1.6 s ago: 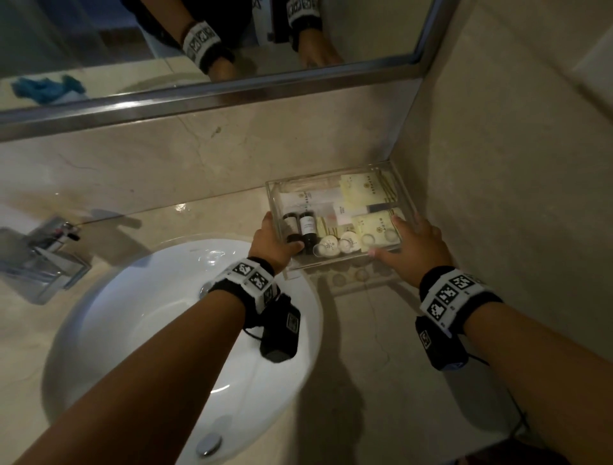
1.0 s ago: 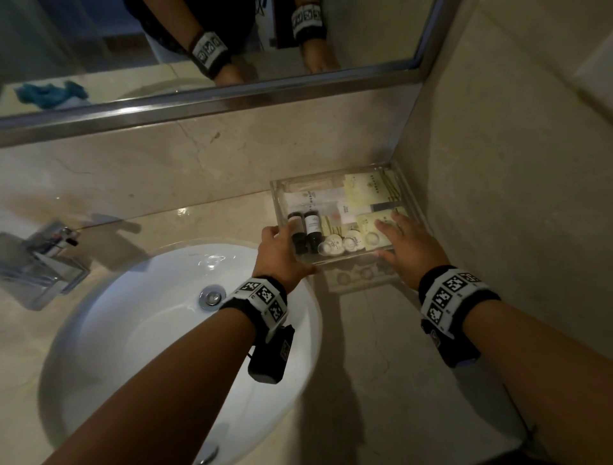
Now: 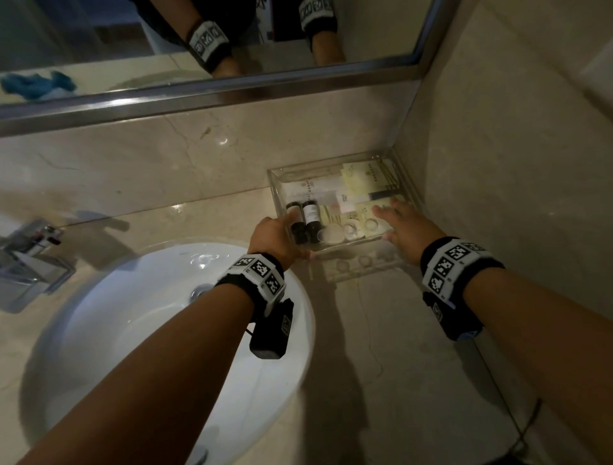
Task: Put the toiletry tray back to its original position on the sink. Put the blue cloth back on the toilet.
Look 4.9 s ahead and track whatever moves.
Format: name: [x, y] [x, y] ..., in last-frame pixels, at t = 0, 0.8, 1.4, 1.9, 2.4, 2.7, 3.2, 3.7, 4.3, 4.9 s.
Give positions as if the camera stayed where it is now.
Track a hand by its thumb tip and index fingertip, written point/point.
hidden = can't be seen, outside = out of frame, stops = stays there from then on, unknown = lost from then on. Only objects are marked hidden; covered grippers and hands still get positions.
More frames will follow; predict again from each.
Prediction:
left hand: [314, 254]/[294, 215] [248, 298]/[237, 271] outside/[6, 448] outside outside outside unknown
right hand: [385, 233]/[376, 205] [327, 273]/[323, 254] [133, 434]/[143, 403] outside outside outside unknown

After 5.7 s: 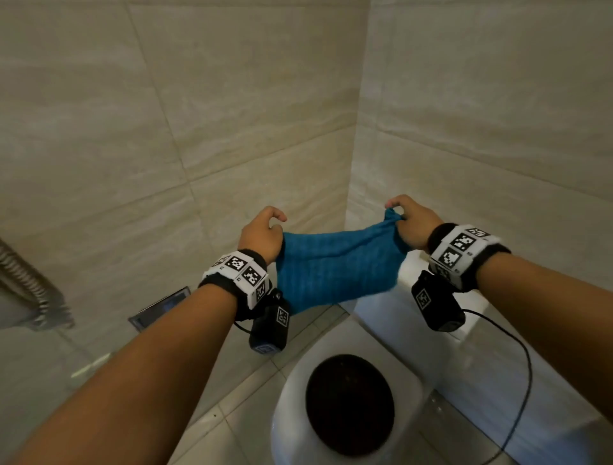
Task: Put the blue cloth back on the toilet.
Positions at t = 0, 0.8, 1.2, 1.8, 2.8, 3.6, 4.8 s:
blue cloth: [338, 265] [342, 249] [345, 257] [358, 269] [355, 262] [362, 328] [348, 402]
left hand: [274, 223]/[288, 221] [287, 235]/[286, 234] [287, 239]/[283, 249] [328, 233]/[328, 237] [327, 245]/[329, 227] [345, 303]/[338, 298] [333, 407]/[333, 384]
right hand: [400, 222]/[386, 208] [402, 233]/[393, 222] [400, 228]/[404, 242] [369, 234]/[369, 242] [361, 240]/[351, 240] [371, 297]/[374, 295] [361, 405]/[357, 389]

